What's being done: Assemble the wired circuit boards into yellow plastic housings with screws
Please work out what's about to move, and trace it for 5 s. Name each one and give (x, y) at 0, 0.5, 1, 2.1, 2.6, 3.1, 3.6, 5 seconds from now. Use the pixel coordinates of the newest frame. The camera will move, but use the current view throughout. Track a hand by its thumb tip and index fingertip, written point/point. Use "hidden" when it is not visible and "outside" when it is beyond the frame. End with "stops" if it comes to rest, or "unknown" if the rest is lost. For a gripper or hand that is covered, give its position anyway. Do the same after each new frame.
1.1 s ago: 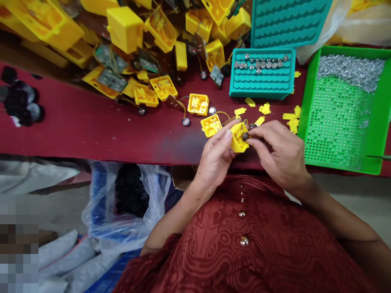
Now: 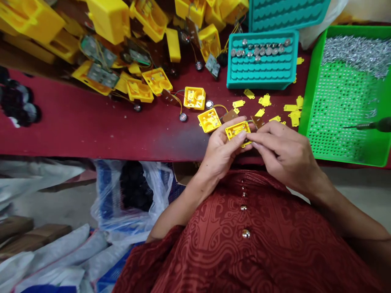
yellow plastic housing: (238, 133) (234, 134) (231, 137) (223, 143) (226, 144) (228, 144) (229, 140) (236, 144)
wired circuit board with buzzer: (254, 125) (257, 127) (259, 128) (224, 152) (227, 153) (232, 148) (232, 145) (240, 146)
left hand: (251, 129)/(246, 119) (250, 131)/(237, 122) (250, 139)/(236, 127) (229, 149)/(229, 131) (227, 145)/(232, 128) (236, 157)/(234, 129) (239, 152)/(233, 125) (250, 153)/(247, 128)
right hand: (254, 142)/(242, 144) (263, 134)/(258, 119) (261, 131)/(254, 129) (233, 154)/(231, 159) (234, 149)/(230, 152) (236, 142)/(235, 143) (237, 141)/(236, 144) (242, 139)/(235, 140)

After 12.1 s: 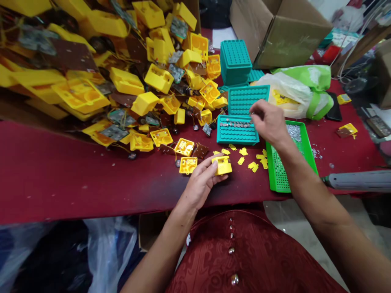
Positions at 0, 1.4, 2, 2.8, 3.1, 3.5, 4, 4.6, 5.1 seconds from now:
yellow plastic housing: (222, 165) (216, 165) (220, 164) (226, 165) (220, 163) (219, 164) (222, 162) (227, 161) (236, 165)
left hand: (224, 162)/(223, 156) (221, 169)/(218, 156) (222, 167)/(218, 155) (227, 163)/(225, 157) (223, 160)/(218, 154) (221, 161)/(219, 155) (225, 164)/(222, 154) (231, 166)/(227, 154) (244, 167)/(234, 156)
right hand: (250, 117)/(243, 117) (221, 162)/(219, 165) (232, 160)/(228, 158) (249, 142)/(251, 141) (252, 125)/(250, 129) (247, 125)/(249, 130) (223, 160)/(223, 162) (228, 162)/(235, 155) (235, 170)/(237, 172)

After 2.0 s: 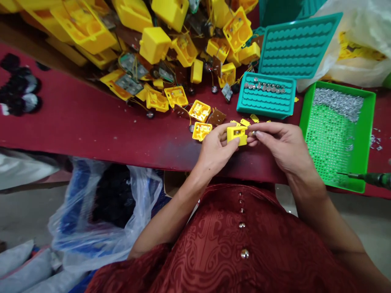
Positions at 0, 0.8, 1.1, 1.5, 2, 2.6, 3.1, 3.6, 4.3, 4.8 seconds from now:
yellow plastic housing: (237, 135) (244, 137) (237, 133) (237, 135) (240, 132) (246, 133) (257, 139) (255, 150) (224, 143) (243, 141)
small yellow battery cover: hidden hidden hidden hidden hidden hidden (273, 125) (273, 125) (246, 131) (245, 139)
left hand: (240, 139)/(237, 125) (246, 134)/(245, 128) (242, 129)/(237, 124) (239, 132)/(238, 125) (244, 135)/(242, 123) (251, 139)/(248, 124) (267, 142)/(257, 127) (264, 154)/(257, 141) (231, 143)/(225, 131) (245, 143)/(241, 129)
right hand: (252, 132)/(248, 129) (281, 111)/(283, 111) (290, 90)/(285, 96) (282, 91)/(282, 98) (242, 130)/(241, 133) (246, 135)/(258, 128) (254, 143)/(256, 148) (266, 143)/(265, 147) (252, 131)/(242, 129) (248, 137)/(247, 137)

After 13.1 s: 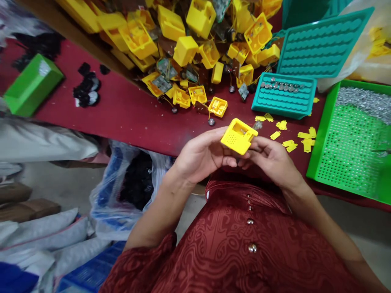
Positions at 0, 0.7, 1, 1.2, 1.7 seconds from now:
yellow plastic housing: (239, 136) (242, 144) (240, 147) (238, 146) (244, 146)
wired circuit board with buzzer: (257, 126) (258, 134) (256, 135) (253, 133) (265, 141)
left hand: (231, 130)/(245, 136) (245, 151)/(246, 133) (239, 155)/(240, 136) (239, 155)/(237, 137) (237, 141)/(252, 146)
right hand: (239, 151)/(243, 148) (273, 148)/(267, 142) (274, 149)/(268, 142) (271, 149)/(269, 143) (271, 139)/(267, 133)

